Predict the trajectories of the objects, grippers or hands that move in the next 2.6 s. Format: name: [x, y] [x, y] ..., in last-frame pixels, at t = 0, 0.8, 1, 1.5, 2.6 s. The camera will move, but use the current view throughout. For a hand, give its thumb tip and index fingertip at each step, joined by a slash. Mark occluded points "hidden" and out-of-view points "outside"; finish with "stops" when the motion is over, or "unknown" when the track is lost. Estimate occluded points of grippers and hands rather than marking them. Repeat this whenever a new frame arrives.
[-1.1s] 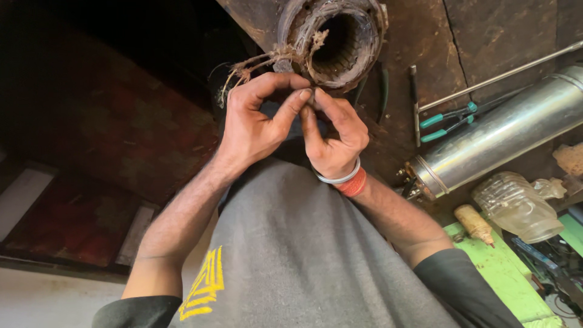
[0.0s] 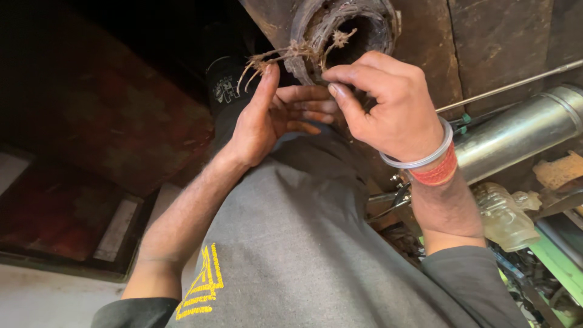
frayed stator lead wires: [266, 60] [266, 60] [266, 60] [266, 60] [281, 27]
small dark scraping piece: [325, 77] [307, 144] [336, 89] [322, 89] hidden
left hand: [266, 69]/[328, 93] [261, 147]/[309, 138] [275, 106]/[314, 105] [271, 81]/[322, 90] [267, 40]/[267, 30]
right hand: [335, 85]/[330, 74] [326, 140]/[319, 131] [349, 100]/[348, 90] [335, 94]/[329, 85] [414, 22]/[426, 5]

